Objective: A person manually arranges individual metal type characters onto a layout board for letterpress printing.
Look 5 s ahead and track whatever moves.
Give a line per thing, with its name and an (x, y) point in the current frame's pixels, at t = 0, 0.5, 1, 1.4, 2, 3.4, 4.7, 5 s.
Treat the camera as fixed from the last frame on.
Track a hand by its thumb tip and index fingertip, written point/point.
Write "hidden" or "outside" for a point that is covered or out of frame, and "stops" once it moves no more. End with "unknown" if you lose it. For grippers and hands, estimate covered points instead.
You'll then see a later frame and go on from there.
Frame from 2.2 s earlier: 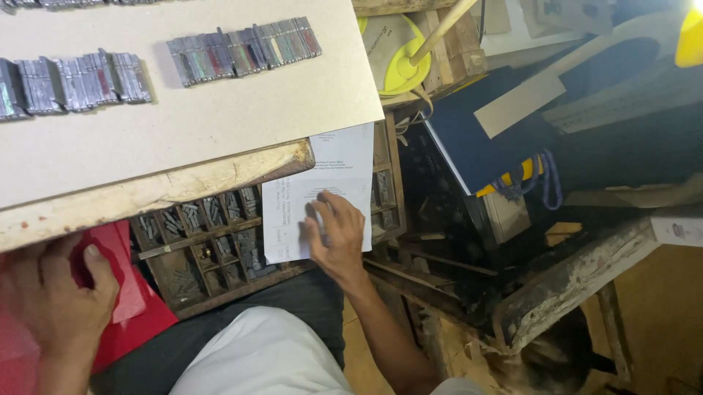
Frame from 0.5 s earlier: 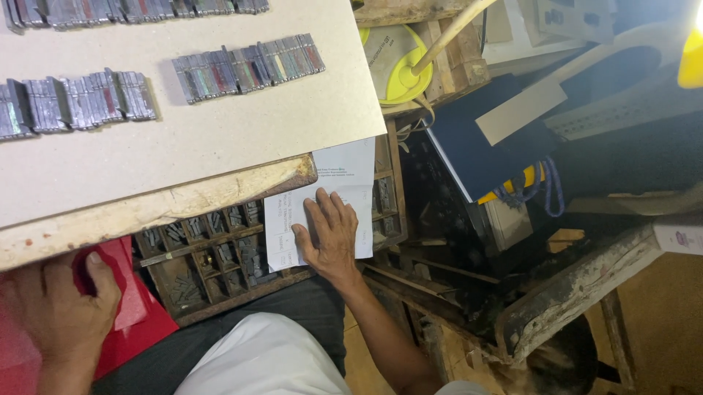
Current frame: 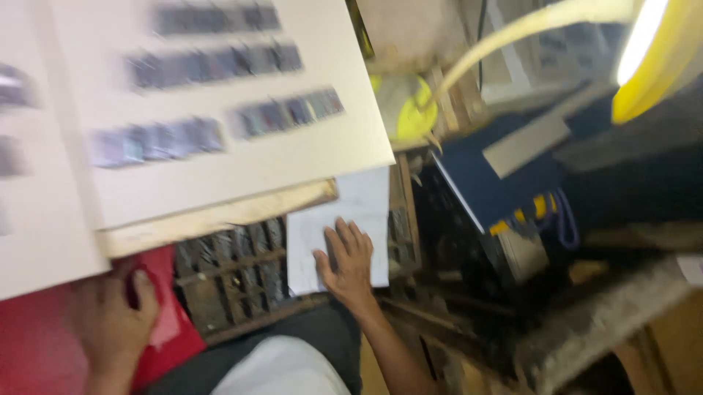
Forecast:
small cardboard layout board: (220, 77) (220, 77) (222, 72) (222, 72) (209, 76) (306, 219) (292, 187) (262, 142)
short gray metal type row: (157, 142) (157, 142) (163, 145) (166, 153) (140, 168) (241, 346) (220, 322) (172, 277)
short color-stained metal type row: (287, 113) (287, 113) (289, 116) (292, 121) (287, 126) (370, 288) (356, 256) (327, 206)
long gray metal type row: (214, 64) (214, 64) (219, 73) (227, 75) (220, 80) (316, 217) (306, 177) (279, 128)
short dark metal type row: (215, 18) (215, 18) (222, 28) (224, 32) (215, 35) (308, 181) (299, 151) (267, 102)
metal type row with white spacers: hidden outside outside outside outside (303, 112) (287, 94) (252, 47)
left hand: (137, 272)/(130, 265) (137, 275)/(131, 261) (176, 305)/(185, 272) (107, 329)/(108, 291) (24, 373)/(28, 325) outside/(185, 267) (173, 392)/(164, 273) (131, 366)/(163, 318)
right hand: (317, 254)/(326, 230) (352, 221)/(350, 205) (370, 98)/(327, 110) (361, 103)/(326, 81) (401, 121)/(326, 100) (446, 281)/(392, 215) (416, 217)/(384, 153) (388, 163)/(361, 100)

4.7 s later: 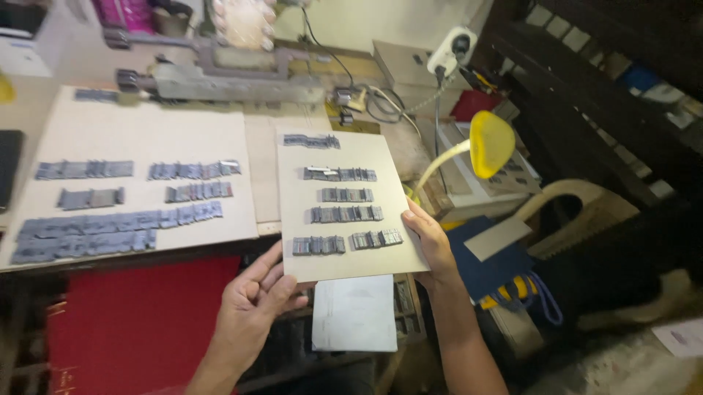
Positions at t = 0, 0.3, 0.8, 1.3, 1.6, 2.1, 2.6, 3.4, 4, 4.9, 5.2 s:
small cardboard layout board: (346, 203) (335, 183) (315, 163) stops
short gray metal type row: (319, 246) (305, 219) (287, 196) (288, 195) (291, 211) stops
short color-stained metal type row: (376, 239) (362, 212) (345, 190) (345, 190) (345, 190) (345, 190) (352, 197) (357, 210) stops
long gray metal type row: (346, 214) (334, 189) (317, 171) (317, 171) (317, 171) (317, 171) (317, 171) (317, 171) (317, 176) (311, 199) (311, 199)
short dark metal type row: (346, 195) (333, 173) (318, 154) stops
metal type row with white spacers: (339, 173) (327, 154) (311, 136) stops
left hand: (292, 281)/(284, 240) (281, 260)/(286, 255) (267, 222)/(270, 186) (270, 202)/(280, 194) (269, 219)/(274, 223) (294, 199)/(297, 210) (319, 198)/(317, 214) (273, 176)/(285, 173) (281, 180)/(294, 180) (267, 161)/(272, 168) (282, 174)/(283, 176)
right hand: (403, 213)/(387, 194) (389, 191)/(375, 173) (386, 161)/(389, 145) (312, 197)/(296, 172) (313, 213)/(301, 186) (370, 188)/(362, 171) (375, 198)/(359, 179) (360, 181)/(351, 159) (346, 177)/(333, 159) (352, 162)/(346, 149) (351, 160)/(340, 154)

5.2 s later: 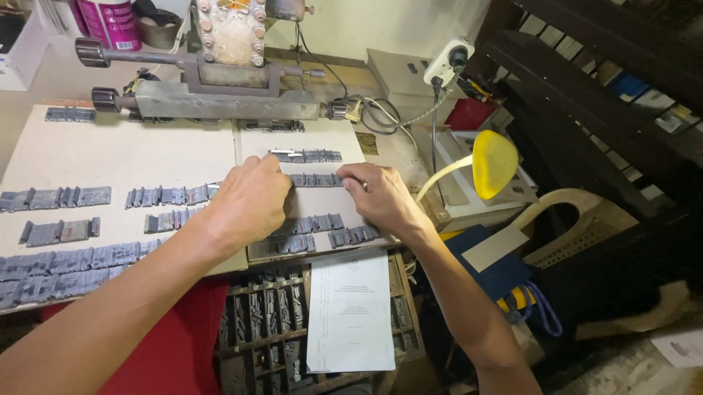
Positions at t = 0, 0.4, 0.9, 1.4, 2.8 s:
short dark metal type row: (315, 180) (327, 209) stops
metal type row with white spacers: (305, 156) (305, 156) (305, 156) (303, 156) (275, 208)
left hand: (274, 198)/(275, 199) (285, 223)/(282, 232) (261, 170)/(271, 160) (269, 163)/(277, 146) outside
right hand: (347, 182)/(335, 176) (358, 207)/(346, 201) (345, 170)/(336, 151) (334, 165)/(321, 151) (200, 322)/(183, 307)

